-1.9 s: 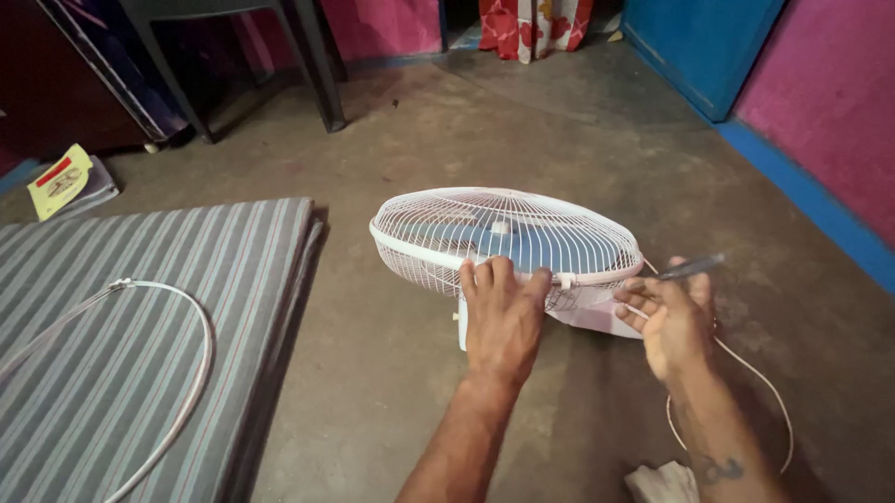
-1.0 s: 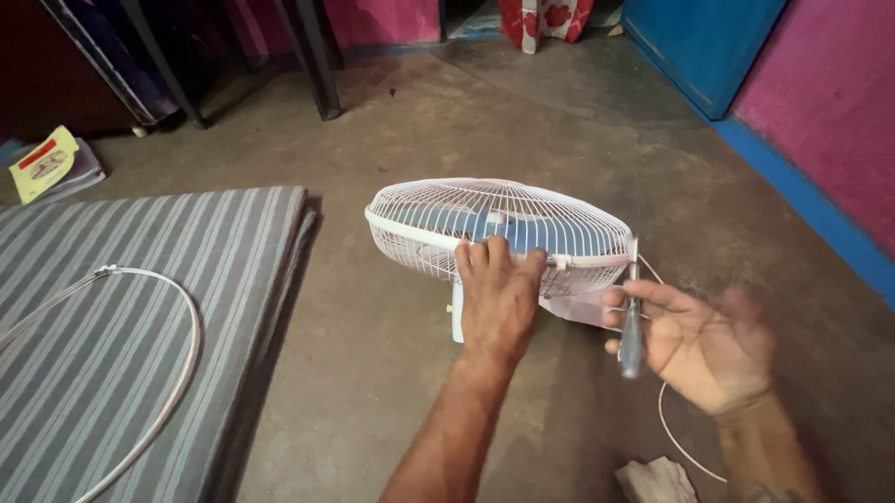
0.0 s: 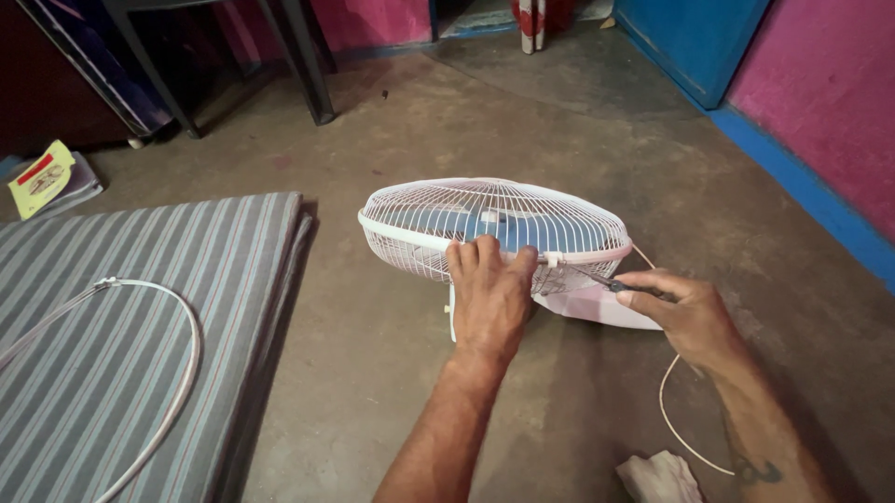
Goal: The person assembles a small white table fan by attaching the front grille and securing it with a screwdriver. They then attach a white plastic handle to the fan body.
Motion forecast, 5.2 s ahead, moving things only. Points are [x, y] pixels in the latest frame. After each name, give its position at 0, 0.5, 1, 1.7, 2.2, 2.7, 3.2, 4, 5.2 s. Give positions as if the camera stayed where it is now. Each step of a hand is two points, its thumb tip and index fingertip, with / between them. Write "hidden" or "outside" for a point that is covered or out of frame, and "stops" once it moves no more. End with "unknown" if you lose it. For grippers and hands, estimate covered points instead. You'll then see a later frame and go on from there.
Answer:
left hand: [518, 273]/[530, 251] [519, 273]/[531, 258] [521, 285]/[530, 260] [524, 281]/[533, 261] [523, 286]/[532, 268] [525, 287]/[532, 266] [524, 283]/[538, 262] stops
right hand: [625, 300]/[620, 283] [624, 297]/[619, 279] [631, 285]/[614, 273] [627, 287]/[615, 278] [622, 279]/[624, 293] [623, 290]/[611, 283] [624, 285]/[608, 277] [629, 295]/[612, 283] [630, 291]/[617, 276]

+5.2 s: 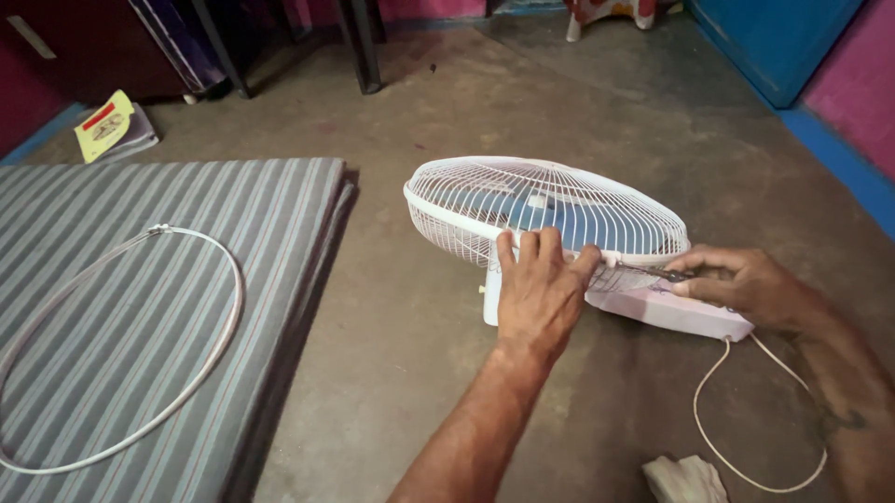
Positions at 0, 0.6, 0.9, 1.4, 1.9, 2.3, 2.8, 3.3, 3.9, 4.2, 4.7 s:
right hand: [680, 291]/[667, 275] [686, 277]/[665, 269] [679, 285]/[664, 274] [670, 291]/[658, 276] [669, 298]/[654, 275] [672, 292]/[658, 283] [668, 297]/[651, 278] [664, 279]/[647, 278] [665, 290]/[651, 274] [660, 287]/[642, 266] [662, 289]/[645, 270]

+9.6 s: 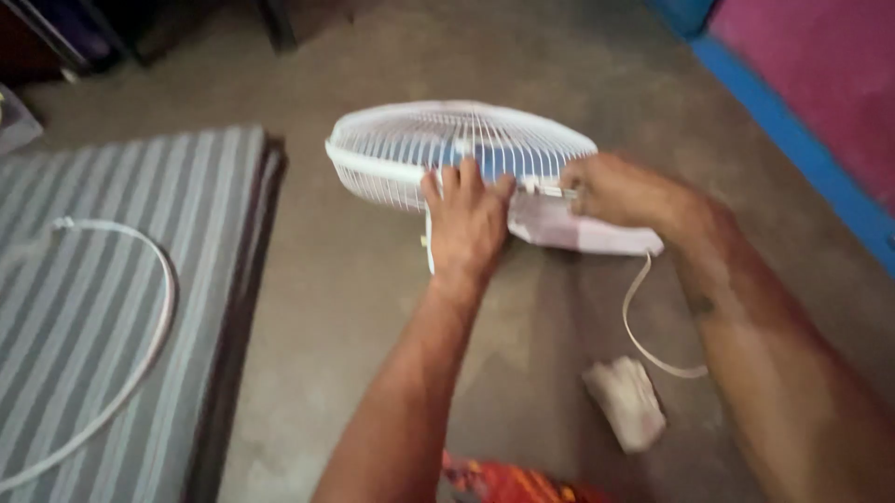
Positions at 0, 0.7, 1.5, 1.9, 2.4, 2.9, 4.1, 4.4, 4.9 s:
dark-handled screwdriver: [578, 194] [585, 193] [551, 196] [552, 196] [550, 199] [554, 199] [557, 211] stops
left hand: [498, 195]/[504, 189] [495, 191]/[505, 178] [481, 197]/[489, 177] [484, 191]/[490, 181] [488, 197]/[490, 186] [491, 195]/[493, 179] [493, 190]/[494, 183] [490, 198]/[494, 172] [489, 195]/[492, 180]
right hand: [567, 204]/[560, 190] [555, 196]/[560, 181] [528, 205]/[528, 184] [524, 207]/[527, 186] [524, 208]/[523, 186] [523, 206]/[525, 188] [525, 206]/[532, 188] [526, 200]/[533, 183] [526, 208]/[528, 193]

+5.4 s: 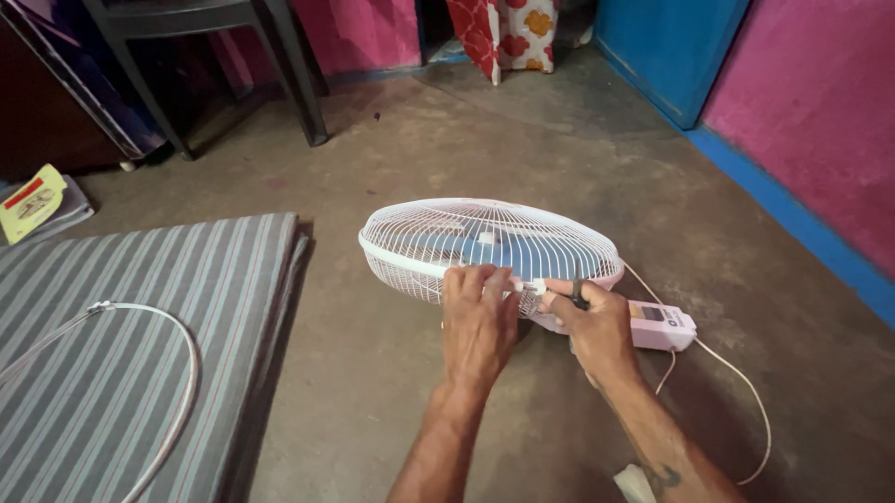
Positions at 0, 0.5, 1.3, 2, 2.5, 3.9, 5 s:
dark-handled screwdriver: [578, 298] [577, 297] [579, 293] [586, 294] [605, 322] [603, 314] [596, 312]
left hand: [514, 293]/[508, 269] [539, 306]/[510, 285] [542, 304]/[514, 268] [543, 308]/[532, 304] [539, 303]/[528, 289] stops
right hand: [551, 300]/[548, 282] [554, 302]/[546, 286] [563, 302]/[545, 290] [568, 298]/[553, 288] [598, 344]/[579, 304] [600, 328]/[595, 307] [597, 326]/[585, 306]

